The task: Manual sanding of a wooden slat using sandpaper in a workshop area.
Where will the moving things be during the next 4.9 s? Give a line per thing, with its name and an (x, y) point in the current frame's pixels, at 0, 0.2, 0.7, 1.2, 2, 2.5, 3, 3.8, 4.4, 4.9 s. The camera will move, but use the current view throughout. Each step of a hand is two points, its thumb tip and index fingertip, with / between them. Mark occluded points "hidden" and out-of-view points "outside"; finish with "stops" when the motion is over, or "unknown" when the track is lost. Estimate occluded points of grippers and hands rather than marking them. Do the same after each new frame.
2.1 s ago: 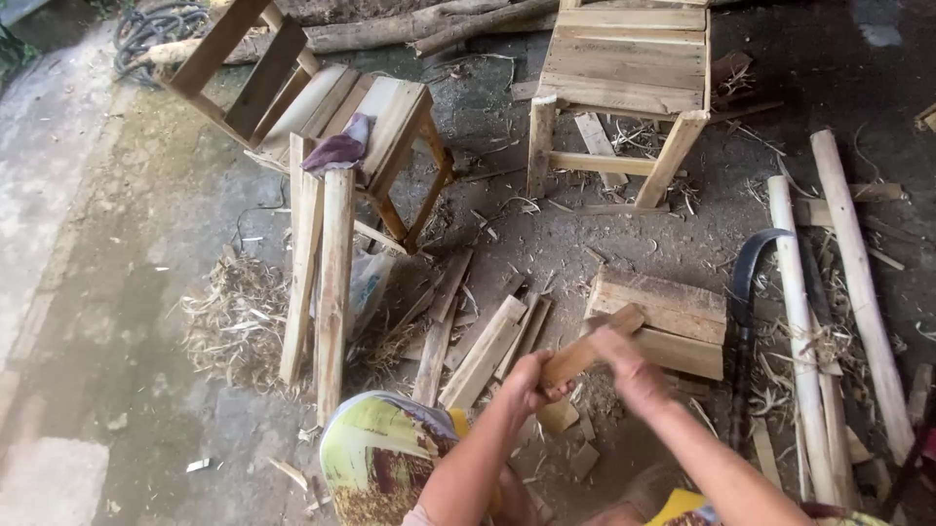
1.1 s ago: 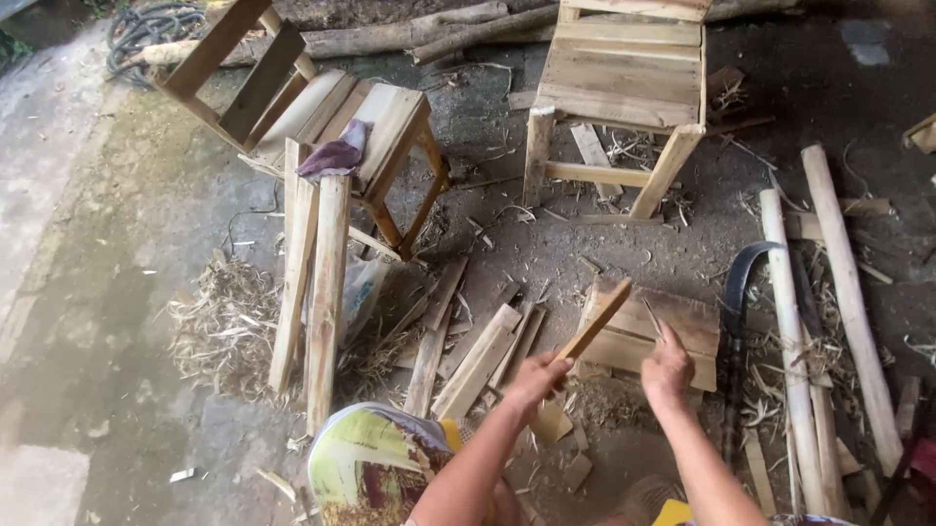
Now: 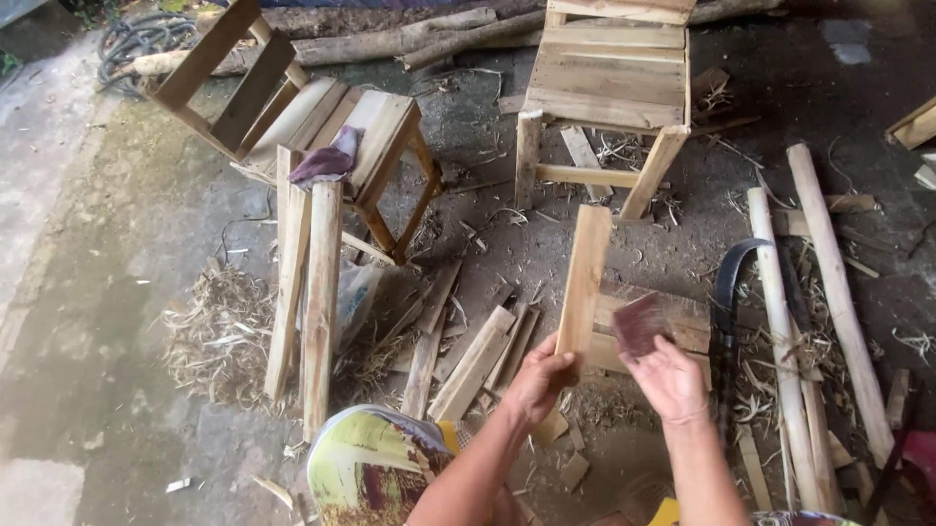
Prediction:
short wooden slat: (584, 289) (614, 296) (558, 333) (588, 352) (584, 355) (576, 355) (590, 356) (589, 371) (574, 378) (579, 367)
dark red sandpaper: (641, 323) (595, 336) (580, 354) (562, 343) (595, 344) (602, 339) (559, 356) (560, 368) (616, 342) (563, 340)
left hand: (574, 355)/(576, 328) (591, 379)/(591, 358) (545, 330)/(545, 320) (541, 357)/(541, 356) (539, 361)/(539, 359) (548, 384)/(543, 356) (559, 381)/(559, 403) (544, 381)/(554, 395) (542, 377)/(550, 396) (548, 362)/(555, 380)
right hand: (656, 329)/(648, 323) (610, 338)/(604, 325) (602, 355)/(585, 353) (579, 350)/(589, 375) (622, 370)/(605, 350) (616, 369)/(613, 343) (598, 385)/(573, 361) (598, 398)/(568, 374) (634, 373)/(612, 342) (590, 366)/(560, 342)

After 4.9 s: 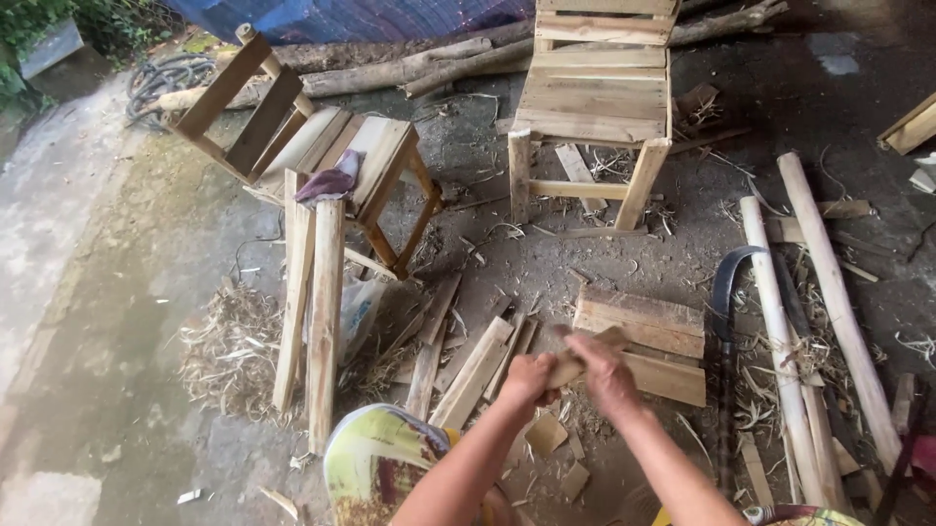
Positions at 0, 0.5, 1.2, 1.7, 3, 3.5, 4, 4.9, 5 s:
short wooden slat: (579, 359) (586, 274) (660, 306) (657, 322) (628, 334) (626, 339) (621, 347) (645, 339) (646, 331)
dark red sandpaper: (563, 335) (648, 270) (665, 271) (659, 299) (622, 320) (620, 322) (618, 327) (640, 325) (645, 304)
purple cloth: (329, 180) (329, 180) (329, 180) (329, 180) (329, 180) (360, 180) (508, 341) stops
long pale wooden plank: (325, 324) (325, 324) (324, 271) (320, 276) (439, 391) (439, 391) hidden hidden hidden
long pale wooden plank: (294, 310) (294, 310) (294, 310) (294, 310) (330, 273) (345, 266) (408, 420) (469, 333) (469, 333)
long pale wooden plank: (288, 270) (288, 270) (288, 270) (288, 270) (288, 270) (288, 270) (288, 270) (315, 226) (343, 264)
left hand: (548, 356)/(556, 373) (557, 276)/(559, 293) (356, 263)/(286, 246) (339, 276)/(299, 256) (361, 265)/(306, 251) (357, 270)/(335, 247) (420, 419)/(411, 389) (323, 231)/(318, 231) (361, 253)/(359, 255)
right hand: (590, 359)/(560, 336) (667, 278)/(642, 275) (681, 271)/(663, 267) (676, 302)/(661, 295) (639, 319)/(628, 310) (638, 323)/(628, 315) (634, 327)/(623, 320) (658, 324)/(650, 320) (662, 305)/(651, 300)

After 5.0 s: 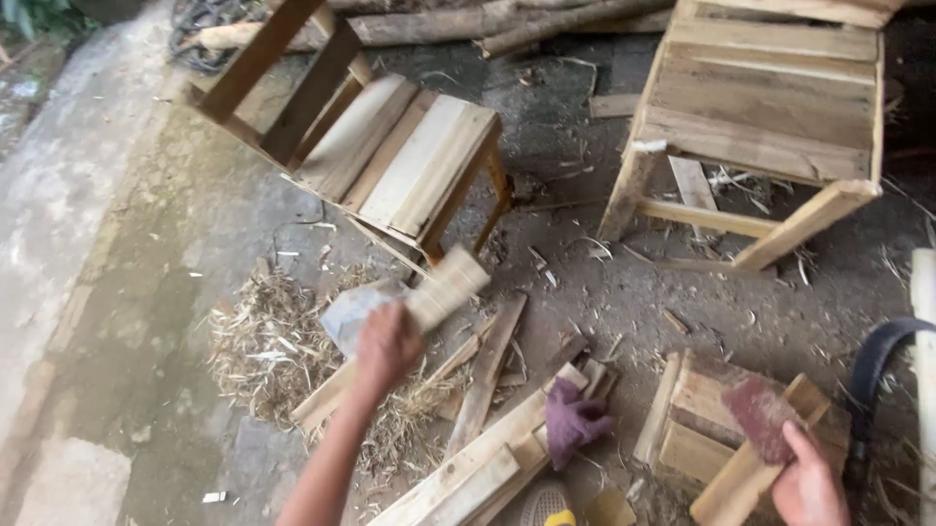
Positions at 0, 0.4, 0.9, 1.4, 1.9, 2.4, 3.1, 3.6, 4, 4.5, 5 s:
short wooden slat: (758, 456) (858, 358) (876, 256) (891, 234) (898, 261) (872, 309) (858, 376) (858, 359) (818, 433) (735, 495) outside
dark red sandpaper: (762, 419) (896, 315) (922, 206) (908, 181) (911, 189) (898, 226) (863, 300) (901, 322) (847, 390) (827, 478) outside
long pale wooden plank: (389, 340) (431, 437) stops
wide slatted wooden chair: (760, 108) (760, 108) (760, 108) (769, 118) (768, 136) (746, 162) (720, 226) (727, 216) (755, 256) stops
left hand: (412, 315)/(409, 317) (519, 390)/(502, 338) (648, 140)/(611, 143) (657, 135)/(665, 147) (639, 161)/(647, 162) (610, 191)/(615, 196) (609, 273)/(603, 258) (613, 253)/(587, 243) (665, 301)/(604, 265) outside/(710, 514) outside
right hand: (789, 429)/(770, 415) (922, 325)/(905, 307) outside/(918, 211) (927, 187)/(896, 174) (932, 197)/(896, 174) (915, 236)/(892, 224) (880, 306)/(860, 289) (922, 330)/(910, 317) (880, 400)/(872, 398) (862, 489)/(851, 473) outside

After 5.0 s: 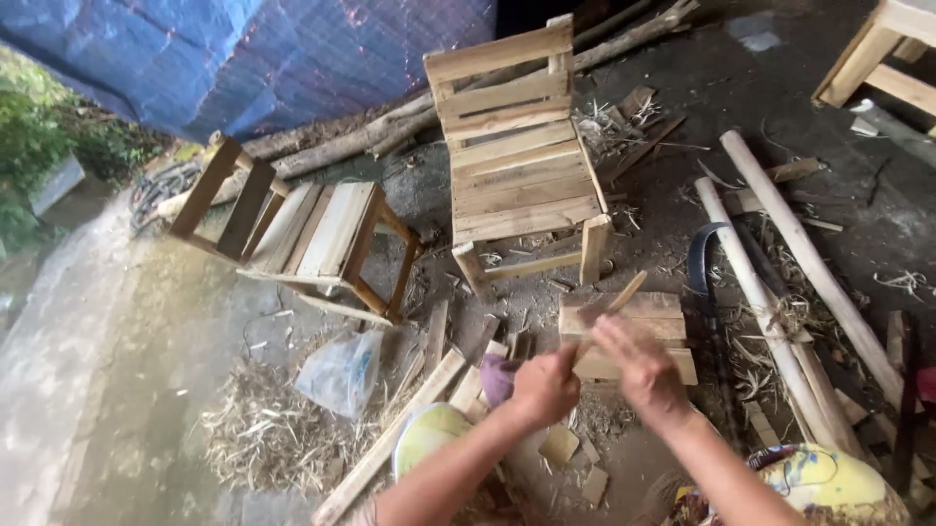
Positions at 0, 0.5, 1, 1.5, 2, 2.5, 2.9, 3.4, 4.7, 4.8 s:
short wooden slat: (605, 317) (591, 354) (581, 368) (583, 366) (593, 385) (586, 379) (584, 364) (578, 373) stops
dark red sandpaper: (592, 313) (621, 294) (566, 363) (584, 334) (616, 317) (610, 314) (589, 334) (607, 319) (602, 342) (591, 345)
left hand: (577, 372)/(581, 351) (563, 401)/(573, 384) (559, 377)/(564, 371) (568, 387)/(571, 372) (575, 384)/(572, 396) (575, 400)/(576, 401) (564, 388)/(564, 390) (559, 389)/(569, 392) (543, 373)/(563, 382) (543, 371)/(562, 380)
right hand: (625, 349)/(590, 332) (641, 313)/(623, 299) (591, 389)/(561, 369) (588, 353)/(572, 348) (634, 342)/(623, 318) (623, 337)/(616, 318) (611, 352)/(589, 344) (628, 340)/(605, 328) (615, 370)/(595, 350) (608, 380)/(586, 361)

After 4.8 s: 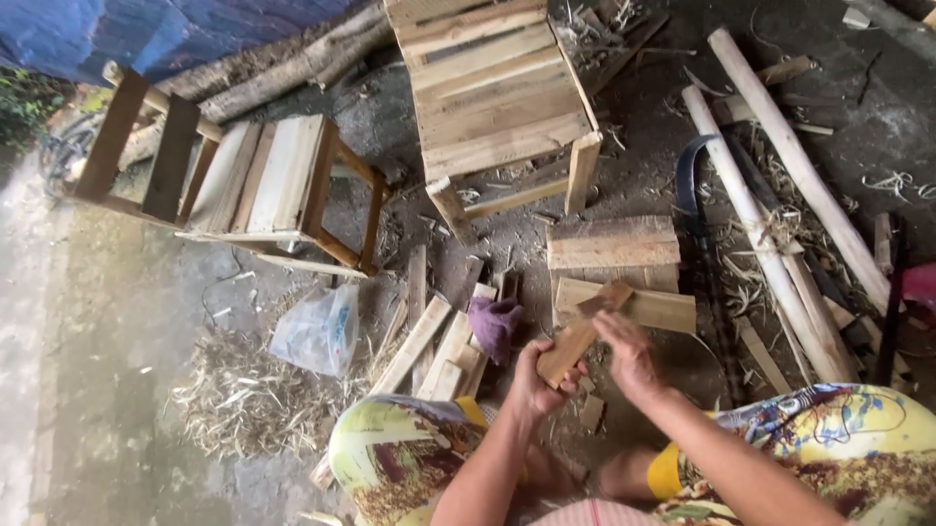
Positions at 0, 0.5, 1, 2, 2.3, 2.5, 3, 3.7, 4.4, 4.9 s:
short wooden slat: (582, 335) (586, 325) (579, 303) (585, 301) (578, 313) (576, 311) (587, 329) (564, 329) (581, 313) (565, 327)
dark red sandpaper: (594, 307) (665, 293) (609, 311) (563, 292) (621, 283) (585, 287) (550, 328) (614, 295) (548, 328) (599, 287)
left hand: (549, 342)/(570, 348) (557, 345)/(581, 340) (589, 370)/(593, 346) (555, 322)/(552, 318) (555, 331)/(548, 327) (551, 331)/(543, 327) (548, 349)/(541, 352) (529, 346)/(524, 347) (550, 359)/(541, 357) (545, 358)/(544, 372)
right hand: (615, 341)/(591, 325) (677, 306)/(680, 293) (599, 323)/(599, 304) (591, 323)/(571, 304) (632, 315)/(617, 287) (609, 322)/(588, 298) (589, 352)/(563, 334) (625, 332)/(606, 303) (581, 360)/(556, 337) (617, 322)/(597, 297)

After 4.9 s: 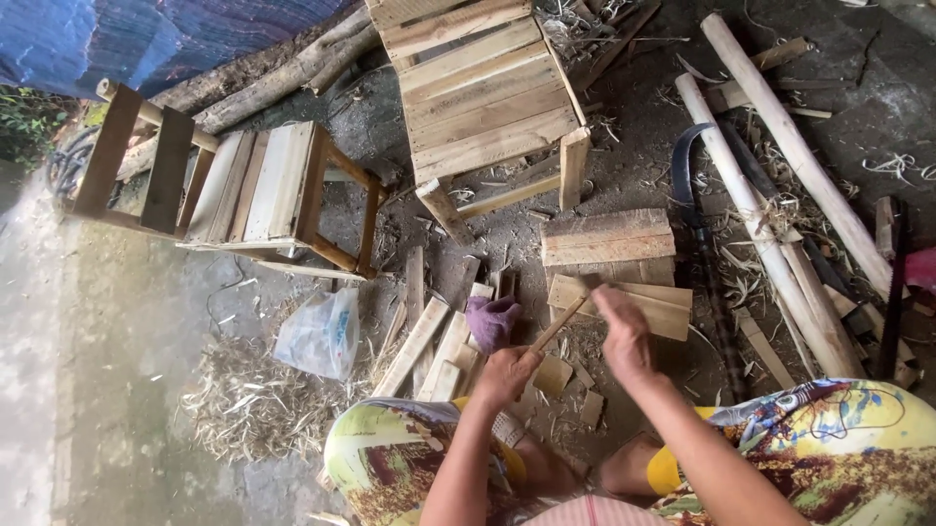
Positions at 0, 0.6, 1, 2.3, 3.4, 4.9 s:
short wooden slat: (557, 324) (476, 282) (251, 405) (334, 367) stops
dark red sandpaper: (591, 283) (638, 280) (628, 263) (656, 294) (689, 283) (607, 293)
flat tan wooden slat: (623, 308) (623, 308) (623, 308) (623, 308) (629, 388) (575, 336)
flat tan wooden slat: (658, 294) (658, 294) (658, 294) (658, 294) (633, 375) (594, 396)
left hand: (538, 357)/(539, 371) (448, 378)/(466, 400) (299, 459)/(280, 449) (537, 318)/(537, 265) (598, 412)/(583, 384) (540, 342)/(532, 323)
right hand: (610, 317)/(589, 293) (648, 324)/(634, 292) (648, 295)/(633, 270) (664, 320)/(656, 292) (691, 308)/(695, 286) (617, 327)/(595, 305)

